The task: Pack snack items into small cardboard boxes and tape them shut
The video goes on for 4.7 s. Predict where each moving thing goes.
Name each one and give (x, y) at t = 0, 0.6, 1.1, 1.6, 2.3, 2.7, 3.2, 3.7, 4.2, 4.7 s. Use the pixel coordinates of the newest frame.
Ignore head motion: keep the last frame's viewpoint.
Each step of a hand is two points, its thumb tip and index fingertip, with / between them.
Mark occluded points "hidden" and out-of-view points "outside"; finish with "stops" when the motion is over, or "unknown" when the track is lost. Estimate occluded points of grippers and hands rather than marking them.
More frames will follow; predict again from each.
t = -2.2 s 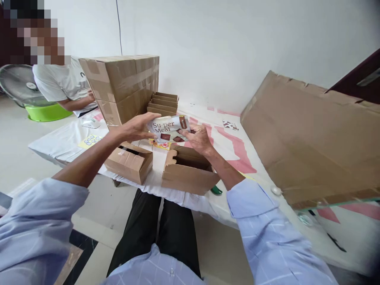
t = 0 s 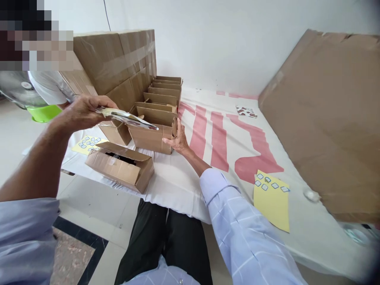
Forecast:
white Super Meal snack packet: (129, 119) (150, 125) (159, 122) (160, 118) stops
small brown cardboard box: (153, 132) (158, 116) (160, 107) (162, 104) (161, 107) stops
small brown cardboard box: (121, 167) (121, 167) (121, 167) (121, 167) (121, 167) (127, 166) (162, 180) (163, 183) (168, 181) (168, 182)
left hand: (119, 116)/(116, 115) (141, 123)/(138, 123) (150, 119)/(150, 119) (154, 114)/(153, 113) (125, 110)/(121, 111) (101, 145)/(103, 147) (136, 184)/(133, 173) (149, 186)/(146, 176) (150, 186)/(148, 174) (151, 186)/(149, 173)
right hand: (161, 139)/(176, 115) (165, 122)/(178, 102) (166, 112)/(177, 93) (169, 111)/(179, 94) (179, 124)/(183, 112) (159, 162)/(161, 147) (193, 170)/(189, 161) (177, 185)/(177, 183) (183, 170)/(177, 165) (167, 169)/(166, 166)

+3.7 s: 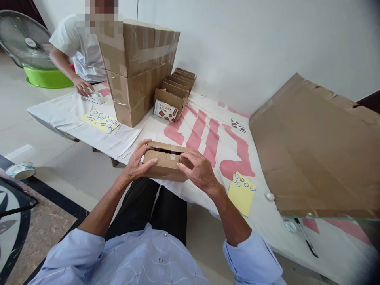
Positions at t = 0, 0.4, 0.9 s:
right hand: (179, 162)/(179, 161) (184, 154)/(180, 150) (172, 150)/(171, 149)

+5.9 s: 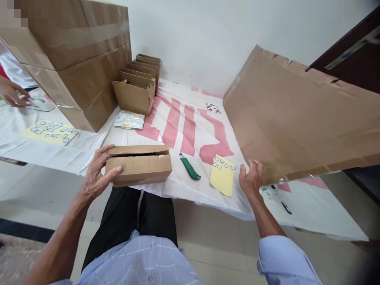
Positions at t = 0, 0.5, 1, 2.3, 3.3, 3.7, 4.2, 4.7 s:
right hand: (243, 164)/(243, 156) (167, 164)/(166, 158) (165, 159)/(163, 159) (167, 159)/(162, 161) (167, 157)/(162, 160) (168, 158)/(164, 160) (167, 153)/(167, 160) (166, 153)/(165, 160)

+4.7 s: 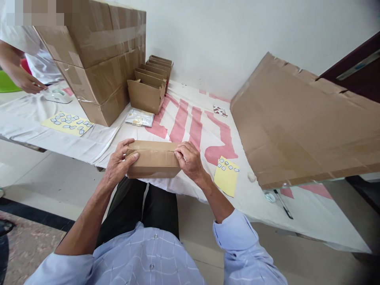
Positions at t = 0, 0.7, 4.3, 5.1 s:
left hand: (138, 154)/(133, 158) (138, 152)/(134, 158) (138, 153)/(133, 158) (132, 174)/(138, 168)
right hand: (176, 149)/(174, 156) (177, 153)/(173, 156) (250, 175)/(250, 178) (185, 171)/(178, 171)

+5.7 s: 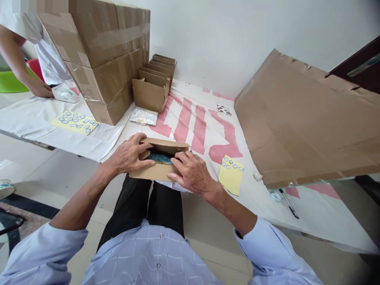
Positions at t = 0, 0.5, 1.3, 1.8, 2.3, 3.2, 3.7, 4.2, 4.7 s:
small brown cardboard box: (159, 159) (163, 160) (164, 159) (165, 160) (169, 160) (200, 138) (202, 147) stops
colorful blue and yellow snack packet: (159, 158) (159, 158) (158, 158) (163, 153) (201, 144) (205, 157) (163, 173) (145, 142) (145, 148)
left hand: (154, 162)/(153, 149) (148, 155)/(149, 144) (145, 153)/(149, 139) (150, 165)/(148, 138) (147, 174)/(148, 138) (175, 151)/(170, 139) (147, 167)/(149, 164) (130, 145)/(130, 142) (135, 153)/(129, 145)
right hand: (168, 173)/(171, 164) (186, 160)/(187, 160) (173, 162)/(175, 163) (180, 147)/(178, 151) (222, 139)/(224, 145) (225, 153)/(223, 157) (184, 156)/(179, 156) (160, 144)/(160, 143) (157, 146)/(159, 149)

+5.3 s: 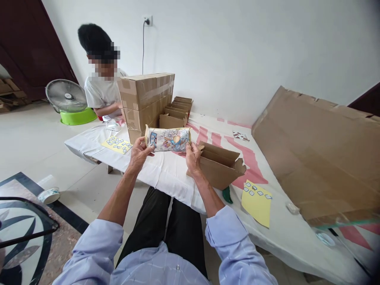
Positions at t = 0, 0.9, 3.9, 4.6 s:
small brown cardboard box: (218, 166) (218, 166) (219, 160) (212, 158)
colorful blue and yellow snack packet: (168, 140) (165, 148) (168, 169) (168, 169)
left hand: (156, 146)/(148, 140) (155, 154)/(148, 148) (196, 171)/(195, 158) (179, 160)/(183, 152)
right hand: (184, 141)/(183, 146) (179, 150)/(179, 155) (229, 182)/(235, 169) (212, 177)/(227, 163)

